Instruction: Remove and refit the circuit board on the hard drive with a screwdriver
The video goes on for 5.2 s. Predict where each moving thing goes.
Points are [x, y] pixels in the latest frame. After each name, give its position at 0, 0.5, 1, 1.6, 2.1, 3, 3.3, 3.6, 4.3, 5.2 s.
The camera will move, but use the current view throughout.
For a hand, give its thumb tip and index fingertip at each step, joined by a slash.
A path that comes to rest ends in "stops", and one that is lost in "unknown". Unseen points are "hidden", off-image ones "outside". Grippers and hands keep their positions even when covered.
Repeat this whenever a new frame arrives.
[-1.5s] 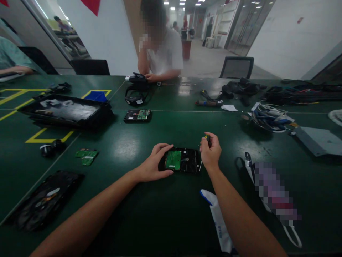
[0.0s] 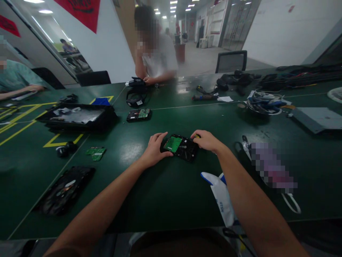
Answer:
yellow and black screwdriver: [198, 136] hidden hidden [216, 151] [212, 151] [208, 149] [208, 150] [206, 155] hidden [202, 139]
left hand: [172, 153]/[169, 132] [171, 153]/[168, 136] [173, 151]/[168, 136] [177, 150]/[164, 137] [177, 142]/[165, 132] [180, 146]/[179, 134] [179, 145]/[179, 135] [179, 145]/[181, 137] stops
right hand: [194, 139]/[191, 139] [206, 133]/[205, 133] [202, 135]/[202, 135] [197, 137]/[197, 138] [193, 145]/[193, 146] [190, 139]/[191, 139] [190, 139]/[190, 138] [185, 138]/[185, 139] [184, 140]/[184, 140] [197, 129]/[195, 123]

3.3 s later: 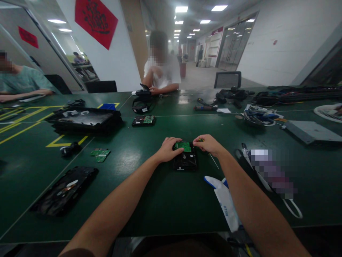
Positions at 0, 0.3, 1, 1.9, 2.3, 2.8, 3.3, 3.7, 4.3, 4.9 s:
yellow and black screwdriver: [210, 155] [208, 160] hidden [204, 145] [209, 156] [213, 160] [209, 158] [207, 157] [207, 137] [206, 125]
right hand: [193, 144]/[193, 143] [188, 144]/[188, 144] [187, 145]/[187, 146] [200, 136]/[198, 130] [192, 144]/[191, 143] [190, 146]/[189, 142] [193, 145]/[191, 143] [192, 144]/[190, 142] [202, 123]/[202, 120] [202, 123]/[207, 118]

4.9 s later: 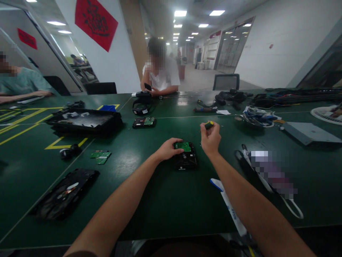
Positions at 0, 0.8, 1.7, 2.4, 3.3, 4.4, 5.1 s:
yellow and black screwdriver: [207, 127] [198, 132] [194, 133] stops
right hand: [202, 125]/[208, 120] [195, 133]/[204, 118] [192, 136]/[198, 120] stops

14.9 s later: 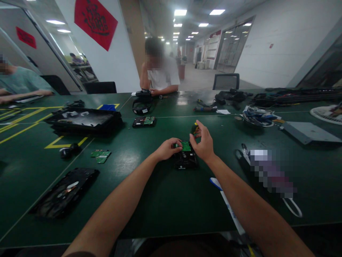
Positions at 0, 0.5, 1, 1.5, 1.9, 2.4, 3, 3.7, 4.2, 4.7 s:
right hand: [192, 135]/[197, 120] [191, 135]/[196, 121] [194, 127]/[196, 121] [199, 124]/[194, 123] [199, 124]/[195, 123] [198, 125]/[194, 124] stops

